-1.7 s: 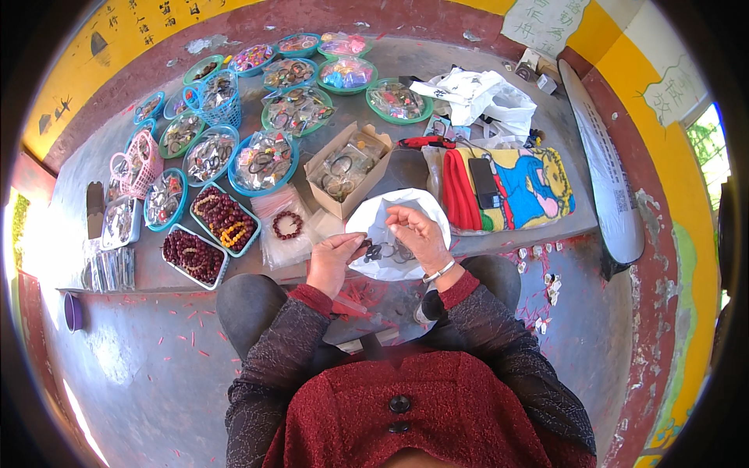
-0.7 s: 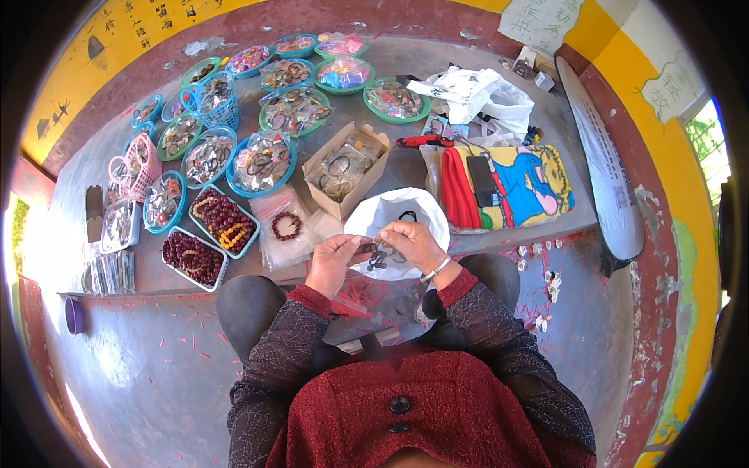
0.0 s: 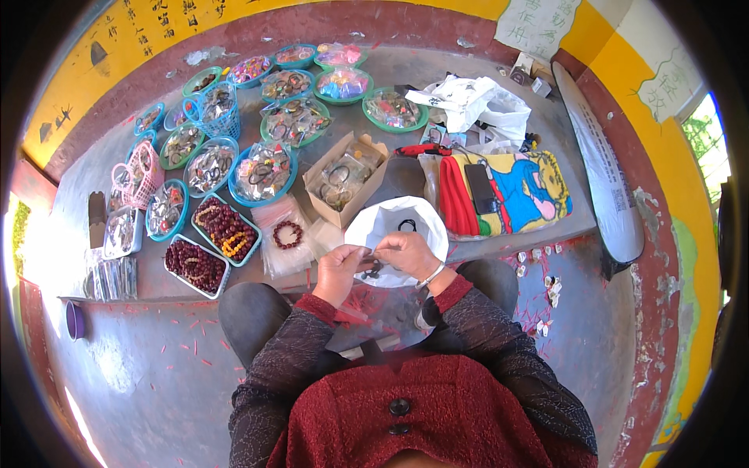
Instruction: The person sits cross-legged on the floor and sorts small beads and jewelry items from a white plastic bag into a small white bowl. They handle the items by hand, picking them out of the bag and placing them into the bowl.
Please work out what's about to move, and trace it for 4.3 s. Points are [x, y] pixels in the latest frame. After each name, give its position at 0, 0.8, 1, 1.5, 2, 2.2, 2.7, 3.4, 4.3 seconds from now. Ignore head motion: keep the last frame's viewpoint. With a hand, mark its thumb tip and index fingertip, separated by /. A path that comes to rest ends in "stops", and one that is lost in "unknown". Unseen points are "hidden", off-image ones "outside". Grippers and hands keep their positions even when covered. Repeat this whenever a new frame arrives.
small clear packet containing a dark hair tie: [367, 262] [368, 258] [347, 252] [355, 249] [347, 174] [341, 175] stops
left hand: [360, 252]/[367, 252] [352, 246]/[360, 248] [338, 240]/[346, 241] [336, 237]/[345, 234] [327, 238]/[338, 236] [328, 237]/[340, 236] [363, 273]/[369, 280] [312, 269]/[313, 268] [321, 248]/[322, 247]
right hand: [377, 254]/[379, 253] [387, 242]/[388, 244] [395, 231]/[394, 233] [381, 252]/[379, 251] [359, 178]/[359, 174] [370, 165]/[372, 156] [414, 258]/[416, 256] [406, 274]/[409, 268] [405, 279]/[408, 272]

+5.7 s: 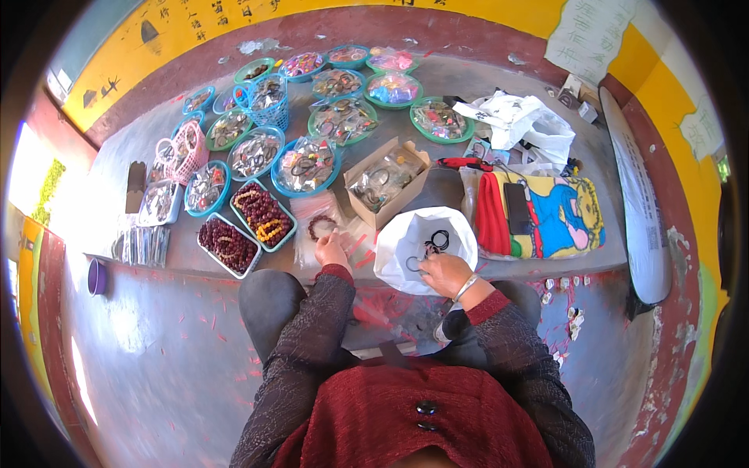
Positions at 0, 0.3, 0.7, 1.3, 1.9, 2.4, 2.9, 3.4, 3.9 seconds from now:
small clear self-seal bag: [348, 245] [393, 262] [411, 234] [390, 243] [396, 244] [396, 250] [394, 255] [400, 259] [400, 267]
thin pink adhesive backing strip: [355, 245] [396, 263] [418, 226] [389, 231] [396, 233] [397, 242] [393, 245] hidden hidden
left hand: [334, 231]/[337, 235] [373, 242]/[379, 247] [358, 236]/[366, 243] [383, 250]/[390, 249] [391, 258]/[397, 250] [389, 260]/[395, 251] [381, 250]/[389, 249] [383, 252]/[394, 249] [391, 261]/[397, 259]
right hand: [423, 278]/[425, 270] [409, 267]/[404, 245] [421, 242]/[416, 244] [404, 262]/[401, 262] [413, 261]/[413, 260] [408, 266]/[416, 266] [407, 271]/[415, 268] [425, 268]/[424, 263] [414, 276]/[413, 271]

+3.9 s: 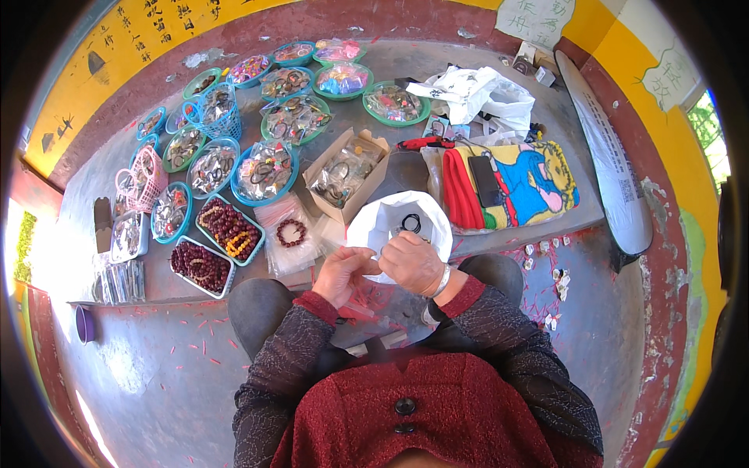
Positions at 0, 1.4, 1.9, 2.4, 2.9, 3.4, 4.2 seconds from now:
thin pink adhesive backing strip: hidden [353, 253] [366, 249] [380, 244] hidden hidden [376, 249]
left hand: [365, 255]/[371, 252] [367, 268]/[363, 263] [365, 272]/[362, 267] [372, 259]/[372, 251] [372, 273]/[376, 268] [382, 283]/[386, 268] [371, 258]/[375, 253]
right hand: [390, 267]/[389, 262] [380, 273]/[374, 264] [381, 276]/[380, 273] [386, 257]/[388, 255] [383, 270]/[382, 264] [386, 278]/[384, 278] [383, 264]/[377, 259]

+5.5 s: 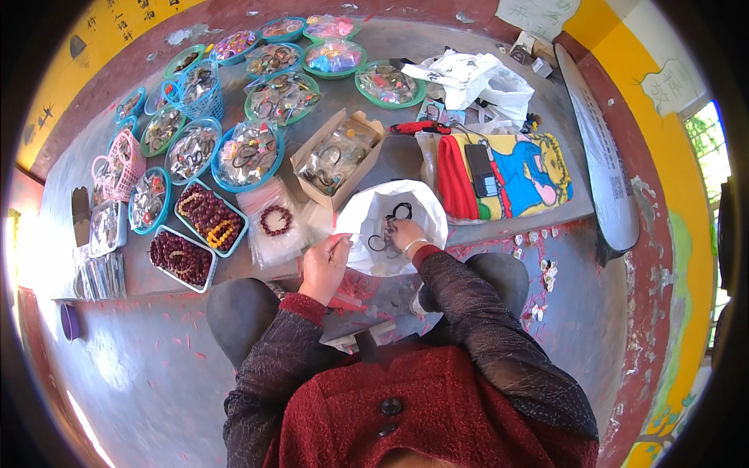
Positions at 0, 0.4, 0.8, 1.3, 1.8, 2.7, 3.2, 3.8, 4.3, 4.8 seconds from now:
small clear self-seal bag: [346, 243] [349, 240] [353, 246] [362, 249] [368, 257] [367, 256] [368, 254] [362, 255] [362, 250] [362, 247]
dark hair tie with ornament: [391, 230] [391, 228] [387, 236] [375, 246] [375, 256] [368, 258] [368, 256] stops
left hand: [343, 240]/[346, 236] [339, 238]/[345, 235] [351, 245]/[357, 247] [355, 251]/[357, 250] [361, 255]/[365, 251] [360, 251]/[369, 250] [362, 249]/[372, 246] [360, 249]/[372, 249] [355, 245]/[367, 243] [352, 240]/[367, 237]
right hand: [390, 233]/[393, 227] [391, 225]/[387, 223] [401, 229]/[388, 221] [390, 237]/[375, 234] [378, 250]/[372, 243] [374, 245]/[375, 241] [380, 236]/[385, 237] [370, 260]/[367, 250] [387, 240]/[373, 235] [374, 235]/[377, 229]

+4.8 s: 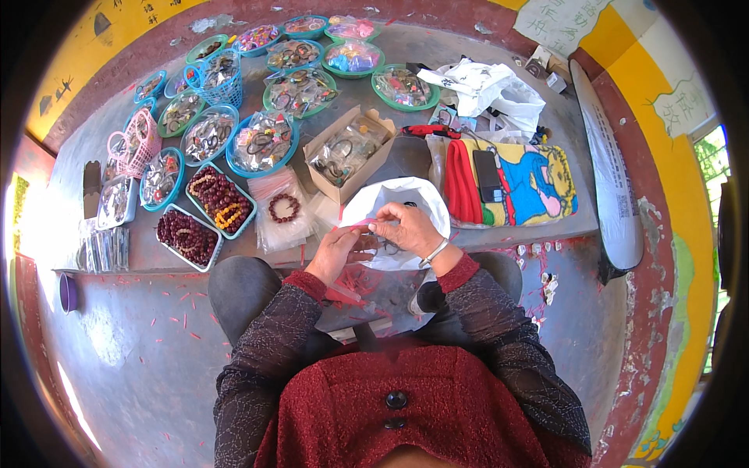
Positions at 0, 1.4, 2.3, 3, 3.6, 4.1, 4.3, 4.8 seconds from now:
right hand: [377, 226]/[381, 222] [374, 239]/[370, 228] [374, 247]/[374, 239] [373, 225]/[373, 226] [377, 226]/[371, 222] stops

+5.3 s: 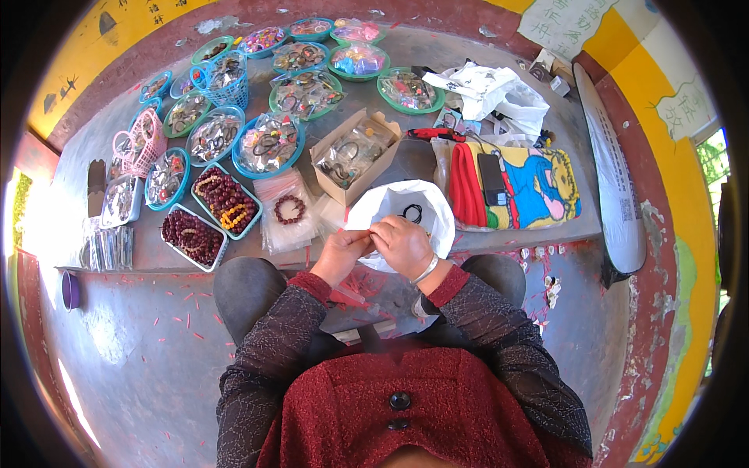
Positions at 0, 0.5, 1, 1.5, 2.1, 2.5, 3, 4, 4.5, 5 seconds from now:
thin pink adhesive backing strip: hidden hidden hidden hidden hidden hidden [433, 225] [526, 232] hidden hidden
left hand: [367, 239]/[375, 233] [371, 247]/[377, 239] [372, 247]/[378, 238] [372, 244]/[376, 238] [369, 246]/[373, 240] [368, 244]/[372, 240] [355, 231]/[367, 230] [351, 241]/[364, 241] [344, 233]/[357, 232] [352, 235]/[364, 235]
right hand: [376, 235]/[377, 233] [375, 239]/[381, 240] [375, 241]/[379, 239] [377, 236]/[378, 236] [376, 240]/[378, 237] [379, 236]/[382, 234] [449, 220]/[448, 221] [542, 236]/[533, 233] [407, 212]/[403, 228] [538, 251]/[535, 251]

